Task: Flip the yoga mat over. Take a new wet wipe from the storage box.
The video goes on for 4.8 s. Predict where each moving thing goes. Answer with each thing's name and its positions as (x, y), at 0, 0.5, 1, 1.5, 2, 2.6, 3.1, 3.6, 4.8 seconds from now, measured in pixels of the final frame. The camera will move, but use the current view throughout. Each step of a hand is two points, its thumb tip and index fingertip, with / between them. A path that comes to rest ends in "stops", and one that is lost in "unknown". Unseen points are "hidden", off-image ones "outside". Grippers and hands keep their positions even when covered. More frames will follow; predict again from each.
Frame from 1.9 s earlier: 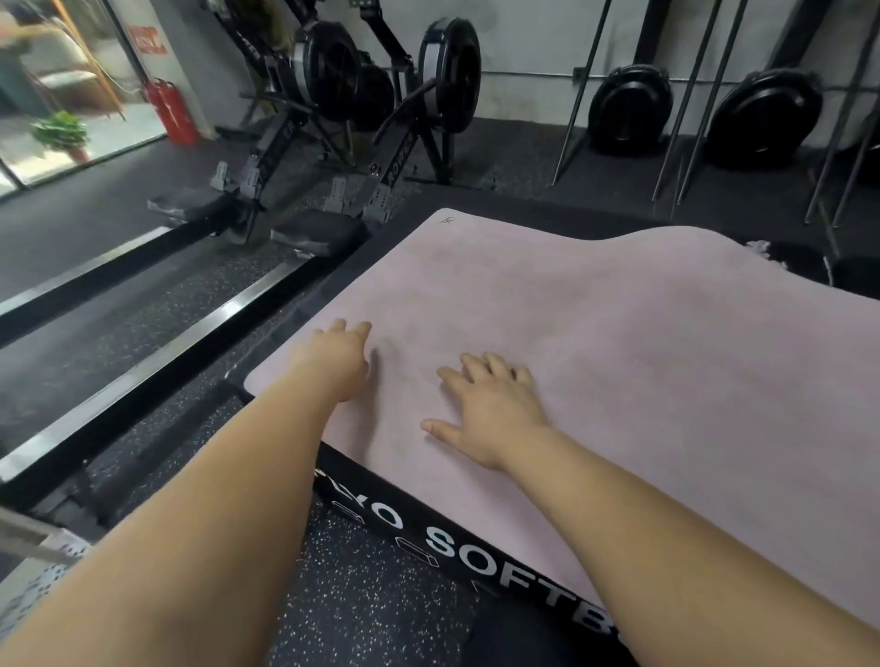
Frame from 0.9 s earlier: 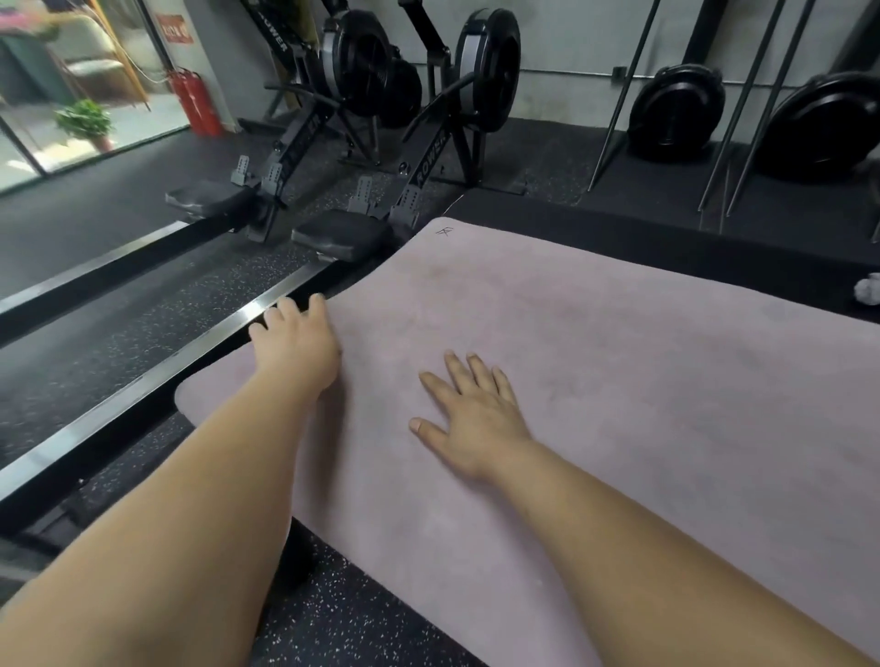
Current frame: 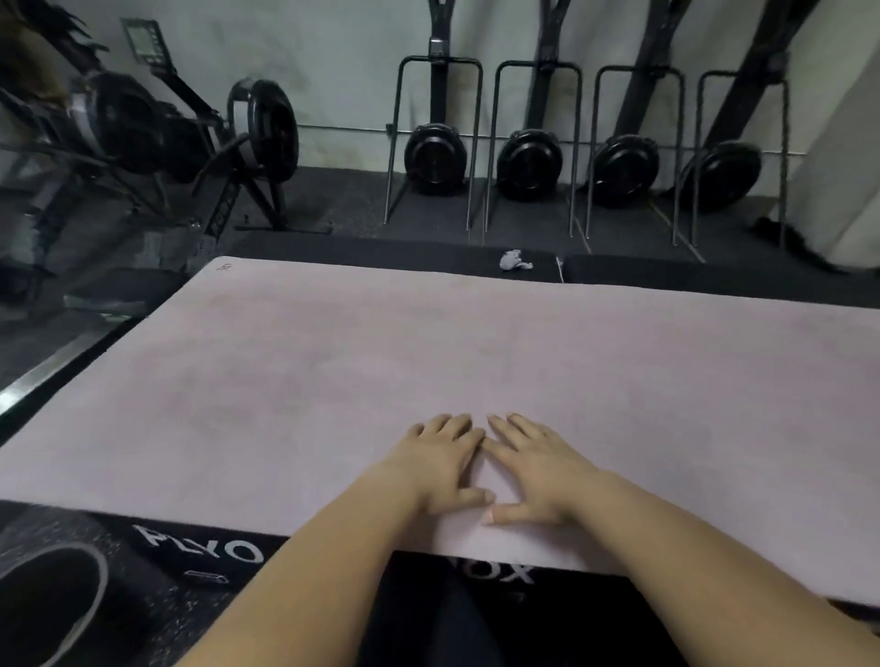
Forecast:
pink yoga mat: (488, 392) (527, 399) (527, 399) (527, 399) (527, 399) (527, 399) (527, 399) (527, 399) hidden
crumpled gray wipe: (514, 260) (514, 260) (514, 260) (514, 260) (509, 259) (396, 145) outside outside hidden
left hand: (491, 494)/(481, 424) (608, 535)/(577, 464) (558, 370)/(541, 338) (514, 283)/(512, 262) (506, 273)/(511, 264) (382, 128)/(386, 109) outside unknown
right hand: (485, 518)/(482, 433) (625, 580)/(613, 464) (575, 363)/(576, 332) (523, 282)/(517, 269) (522, 271)/(509, 261) (403, 129)/(395, 112) outside unknown

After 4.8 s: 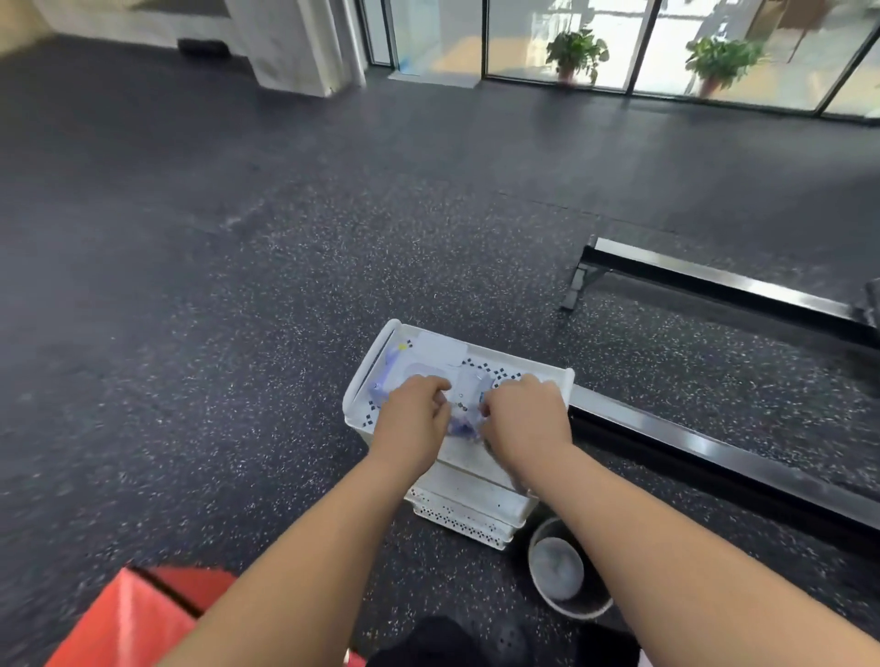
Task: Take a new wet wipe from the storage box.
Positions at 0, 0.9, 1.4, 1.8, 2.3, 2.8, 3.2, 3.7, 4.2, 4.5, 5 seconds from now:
crumpled gray wipe: (485, 392) hidden hidden hidden (501, 450) (501, 450) (501, 450) (501, 450) (501, 450) (501, 450) hidden
white wet wipe: hidden hidden hidden hidden (422, 368) (420, 357) (416, 334) (459, 324) (639, 443) outside outside
left hand: (443, 403)/(447, 385) (399, 380)/(403, 380) (411, 375)/(413, 359) (410, 371)/(416, 358) (413, 374)/(416, 358) (412, 373)/(410, 362) (412, 375)/(413, 368) (452, 313)/(459, 308) (636, 387)/(629, 400) outside outside
right hand: (491, 413)/(495, 416) (429, 366)/(426, 363) (430, 366)/(433, 369) (418, 366)/(421, 369) (432, 359)/(431, 359) (423, 348)/(424, 350) (432, 302)/(426, 304) (487, 292)/(478, 294) (678, 426)/(674, 413) outside outside

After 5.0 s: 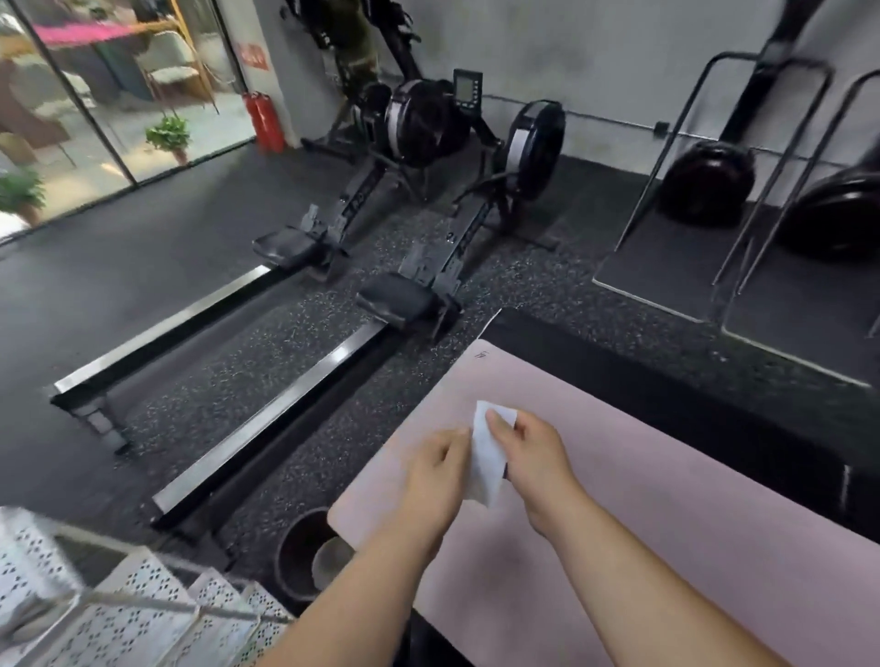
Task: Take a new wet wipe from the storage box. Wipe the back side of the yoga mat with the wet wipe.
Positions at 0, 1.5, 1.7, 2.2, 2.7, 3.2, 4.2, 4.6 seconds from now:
white wet wipe: (490, 448) (507, 400) (483, 399) (505, 385) (486, 382) (489, 382) (449, 367) (447, 353)
left hand: (462, 436)/(485, 457) (462, 430)/(466, 420) (460, 433)/(461, 423) stops
right hand: (492, 416)/(483, 420) (514, 397)/(512, 392) (496, 408)/(490, 400) (517, 393)/(510, 387) (500, 384)/(488, 381) (493, 387)/(495, 385) (460, 374)/(454, 370) (454, 359)/(451, 356)

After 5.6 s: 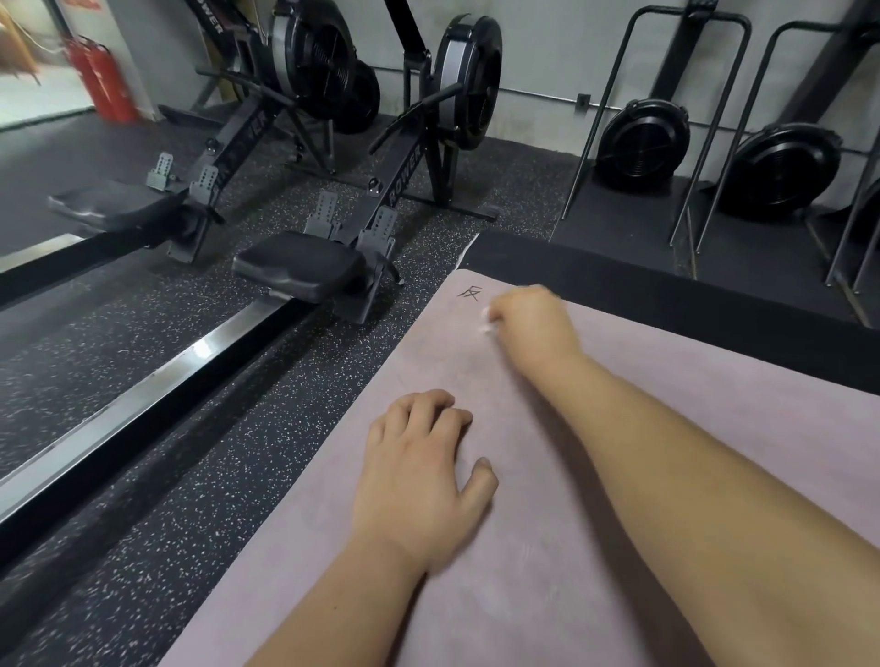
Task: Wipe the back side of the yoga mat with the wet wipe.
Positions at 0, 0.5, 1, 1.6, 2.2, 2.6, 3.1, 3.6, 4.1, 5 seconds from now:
white wet wipe: (488, 319) (401, 357) (537, 315) (394, 353) (554, 305) (534, 306) (431, 351) (571, 301) (542, 312) (595, 310)
left hand: (482, 462)/(467, 426) (477, 465)/(459, 434) (479, 462)/(463, 432) (478, 463)/(458, 444) (479, 463)/(461, 442) (480, 462)/(461, 441) (478, 463)/(456, 445) (479, 460)/(460, 443) (477, 462)/(456, 447) (475, 461)/(453, 452)
right hand: (510, 334)/(494, 328) (426, 361)/(404, 362) (565, 331)/(556, 333) (404, 377)/(398, 372) (588, 331)/(571, 316) (545, 314)/(547, 304) (442, 367)/(428, 363) (593, 313)/(590, 310) (571, 334)/(555, 326) (630, 337)/(621, 330)

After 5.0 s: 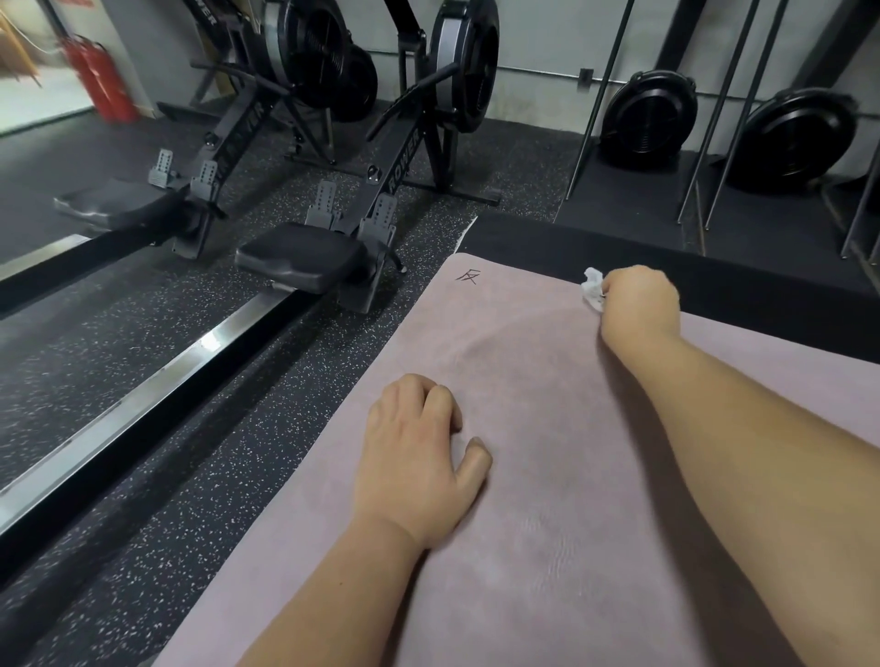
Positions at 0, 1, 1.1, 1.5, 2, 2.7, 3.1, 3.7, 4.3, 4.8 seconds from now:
white wet wipe: (594, 289) (521, 298) (479, 310) (399, 360) (329, 392) (337, 432) (476, 337) (442, 365) (355, 441) (186, 637)
left hand: (472, 440)/(451, 432) (448, 421)/(439, 438) (434, 417)/(432, 437) (293, 554)/(287, 537) (298, 553)/(290, 541) (295, 550)/(287, 540) (294, 550)/(286, 538) (296, 546)/(284, 536) (260, 580)/(272, 539) outside
right hand: (631, 315)/(621, 308) (544, 309)/(541, 315) (488, 328)/(476, 328) (423, 379)/(421, 374) (353, 421)/(337, 413) (366, 454)/(343, 456) (499, 366)/(483, 359) (461, 386)/(449, 388) (373, 474)/(361, 473) outside/(193, 641)

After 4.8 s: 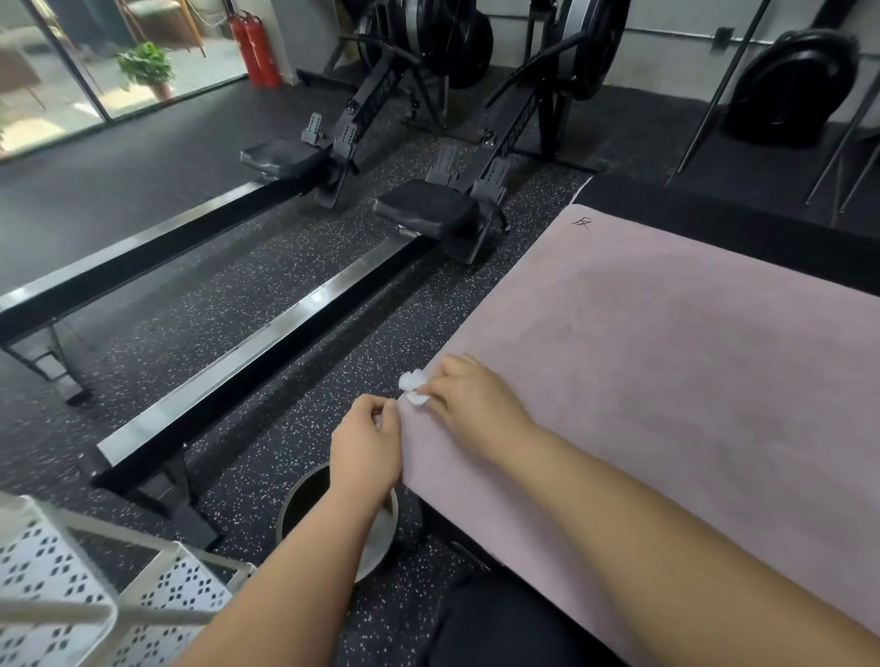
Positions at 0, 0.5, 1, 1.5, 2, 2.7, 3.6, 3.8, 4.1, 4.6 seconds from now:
white wet wipe: (414, 386) (460, 336) (489, 352) (387, 461) (447, 410) (514, 354) (515, 374) (507, 372) (472, 424) (515, 389)
left hand: (388, 402)/(394, 410) (398, 399)/(400, 405) (385, 408)/(396, 408) (390, 415)/(395, 416) (422, 394)/(400, 400) (439, 400)/(396, 381) (460, 393)/(473, 369) (469, 396)/(479, 369) (457, 394)/(476, 366) (460, 392)/(477, 366)
right hand: (420, 402)/(415, 392) (469, 353)/(459, 344) (511, 362)/(501, 361) (404, 490)/(399, 487) (458, 432)/(445, 422) (537, 373)/(529, 358) (544, 391)/(532, 375) (527, 392)/(527, 384) (495, 430)/(490, 428) (537, 398)/(536, 395)

